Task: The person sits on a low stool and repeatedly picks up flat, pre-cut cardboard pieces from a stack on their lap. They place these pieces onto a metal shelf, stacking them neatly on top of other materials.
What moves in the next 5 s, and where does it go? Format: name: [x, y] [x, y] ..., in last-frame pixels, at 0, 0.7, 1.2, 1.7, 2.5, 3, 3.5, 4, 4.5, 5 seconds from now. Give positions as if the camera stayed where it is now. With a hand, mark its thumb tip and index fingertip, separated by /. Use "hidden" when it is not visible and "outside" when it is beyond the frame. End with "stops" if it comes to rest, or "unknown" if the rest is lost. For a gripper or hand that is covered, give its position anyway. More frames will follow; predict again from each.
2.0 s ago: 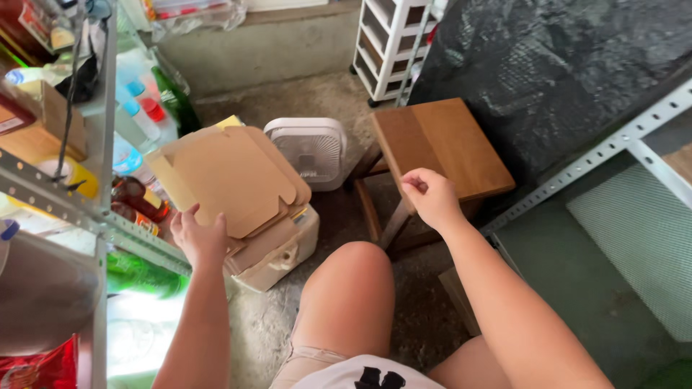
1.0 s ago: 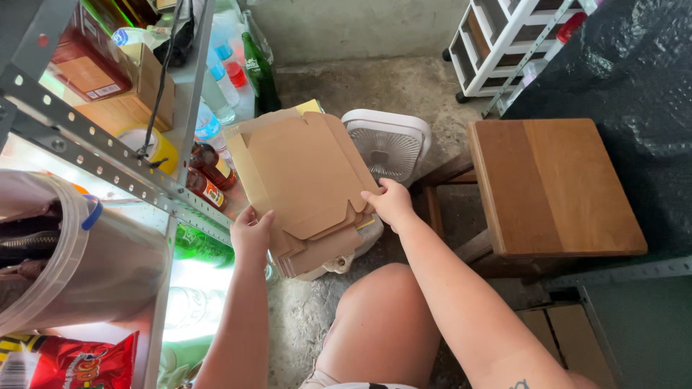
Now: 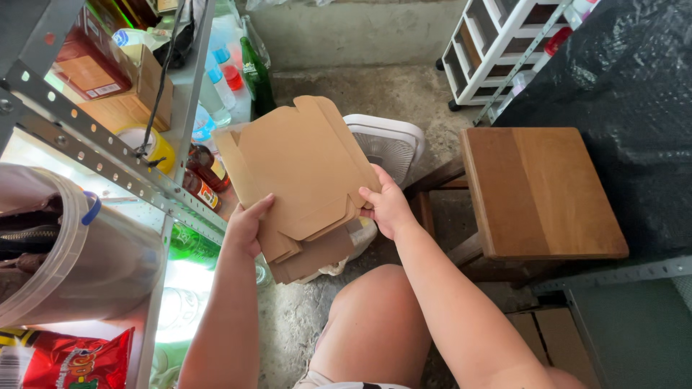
stack of flat cardboard box blanks: [298, 178] [397, 171] [577, 239] [624, 278] [625, 275] [575, 244] [543, 240] [562, 236] [536, 234] [546, 242]
left hand: [276, 194]/[265, 193] [359, 190]/[343, 170] [529, 234]/[512, 200] [591, 338]/[559, 248] [582, 253]/[591, 225] [476, 207]/[460, 188] [429, 219]/[425, 205] [438, 211]/[433, 188] [405, 204]/[381, 185] [412, 205]/[395, 183]
right hand: [358, 187]/[368, 163] [500, 199]/[484, 179] [604, 276]/[593, 252] [648, 308]/[627, 285] [614, 311]/[634, 291] [607, 310]/[628, 292] [602, 305]/[619, 296] [606, 292]/[630, 283] [584, 298]/[609, 296] [605, 304]/[630, 292]

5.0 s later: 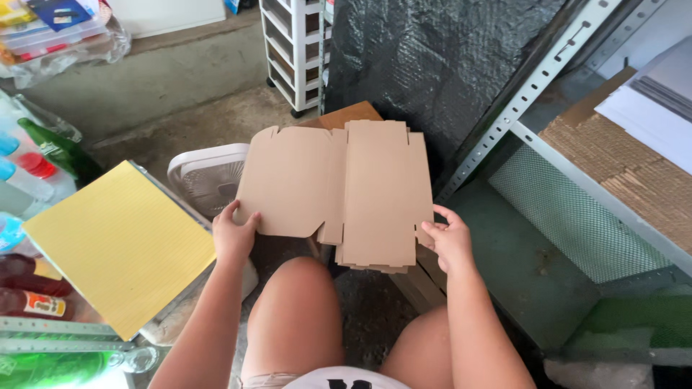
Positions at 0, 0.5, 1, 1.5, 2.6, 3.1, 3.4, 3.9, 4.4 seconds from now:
stack of flat cardboard box blanks: [341, 197] [499, 175] stops
brown die-cut cardboard box blank: [337, 189] [341, 189] [347, 191] [349, 183] [328, 197] [336, 230] [365, 200] [476, 162] [678, 148]
left hand: [257, 214]/[236, 201] [252, 200]/[238, 196] [259, 206]/[250, 190] [268, 208]/[263, 190] [293, 210]/[281, 189] [290, 218]/[298, 183] [230, 165]/[292, 168] [360, 183]/[359, 164] [513, 159]/[492, 121]
right hand: [421, 222]/[434, 206] [429, 215]/[440, 206] [440, 214]/[445, 206] [436, 171]/[426, 163] [377, 201]/[385, 192] [412, 177]/[411, 174] [455, 178]/[464, 167] [562, 218]/[582, 211] outside

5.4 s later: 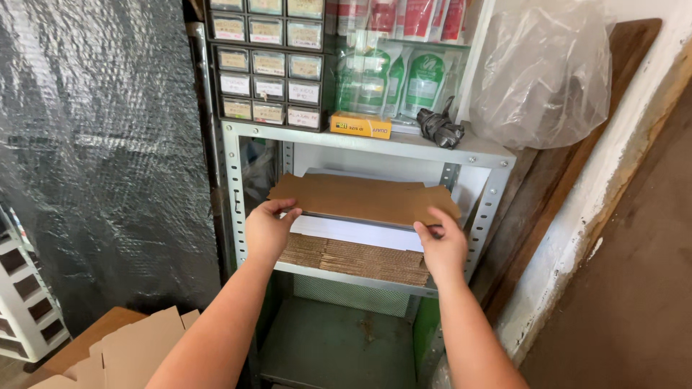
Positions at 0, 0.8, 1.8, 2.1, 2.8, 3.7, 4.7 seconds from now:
brown die-cut cardboard box blank: [362, 199] [365, 196] [360, 198] [200, 246] stops
brown die-cut cardboard box blank: [124, 357] [124, 357] [124, 357] [124, 357] [124, 357] outside outside
left hand: [302, 213]/[294, 203] [303, 211]/[296, 205] [281, 214]/[276, 201] [239, 298]/[238, 287] outside outside outside
right hand: [419, 224]/[432, 209] [409, 223]/[419, 217] [418, 225]/[432, 211] [376, 249]/[380, 240] [243, 375]/[244, 367] outside/[244, 388] outside/[240, 387]

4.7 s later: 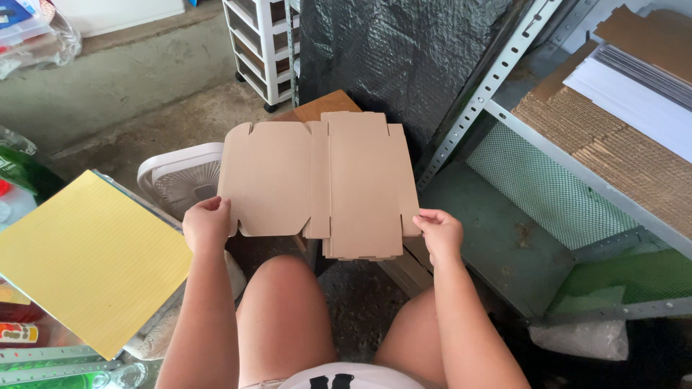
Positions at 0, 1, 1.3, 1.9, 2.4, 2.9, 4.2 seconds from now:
brown die-cut cardboard box blank: [322, 184] [265, 177] [261, 181] [244, 183] [280, 173] [288, 157] [292, 173]
left hand: [229, 202]/[221, 202] [197, 189]/[220, 200] [212, 189]/[222, 201] [226, 175]/[215, 181] [277, 166]/[267, 160] [295, 180]/[275, 180] [273, 212]/[266, 184]
right hand: [412, 217]/[421, 212] [325, 194]/[334, 181] [324, 193]/[341, 185] [352, 197]/[349, 175] [400, 171]/[377, 165] [359, 197]/[360, 195] [379, 211]/[382, 190]

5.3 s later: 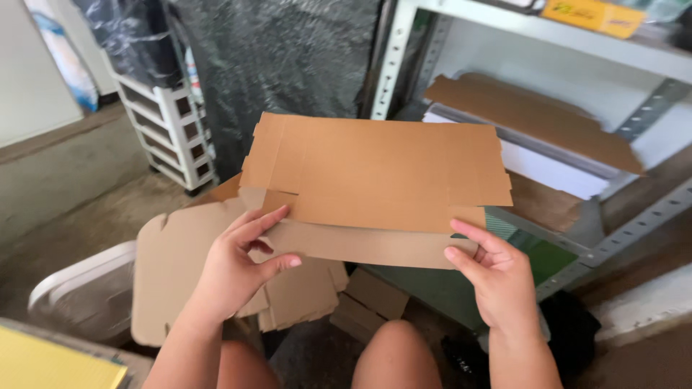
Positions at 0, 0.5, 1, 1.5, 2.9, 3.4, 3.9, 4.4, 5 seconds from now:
brown die-cut cardboard box blank: [373, 186] [506, 134] [560, 94] [545, 103] [537, 106] [536, 106] [537, 106] [539, 105] [443, 107]
left hand: [298, 260]/[286, 208] [423, 175]/[415, 127] [482, 106]/[476, 76] [470, 112]/[459, 98] [457, 111]/[463, 108] [451, 114]/[454, 111] [454, 114]/[455, 112] [456, 117]/[453, 114] [391, 175]/[393, 155]
right hand: [449, 252]/[456, 223] [560, 207]/[573, 181] [604, 143]/[613, 124] [585, 138]/[587, 125] [583, 156]/[582, 146] [583, 159]/[578, 151] [584, 157]/[580, 154] [585, 157]/[579, 159] [500, 173]/[498, 168]

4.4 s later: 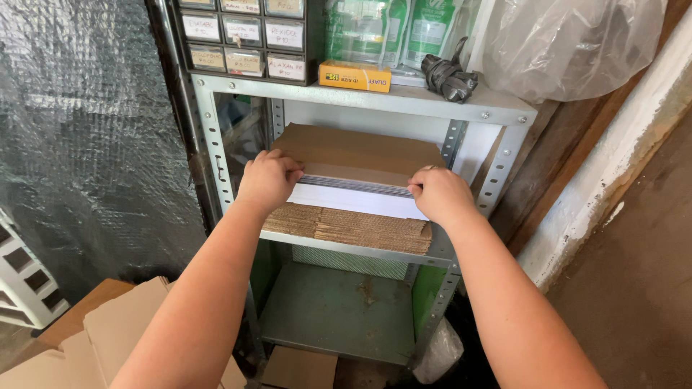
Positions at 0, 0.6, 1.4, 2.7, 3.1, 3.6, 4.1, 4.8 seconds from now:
brown die-cut cardboard box blank: [359, 155] [95, 259] stops
brown die-cut cardboard box blank: [103, 341] [103, 341] outside outside outside outside outside outside
left hand: [300, 176]/[297, 173] [238, 255]/[233, 235] outside outside outside outside outside outside
right hand: [414, 188]/[412, 191] [345, 224]/[341, 219] [232, 382]/[237, 368] [227, 374]/[240, 359] [222, 358]/[231, 352] [100, 375]/[90, 372] outside outside

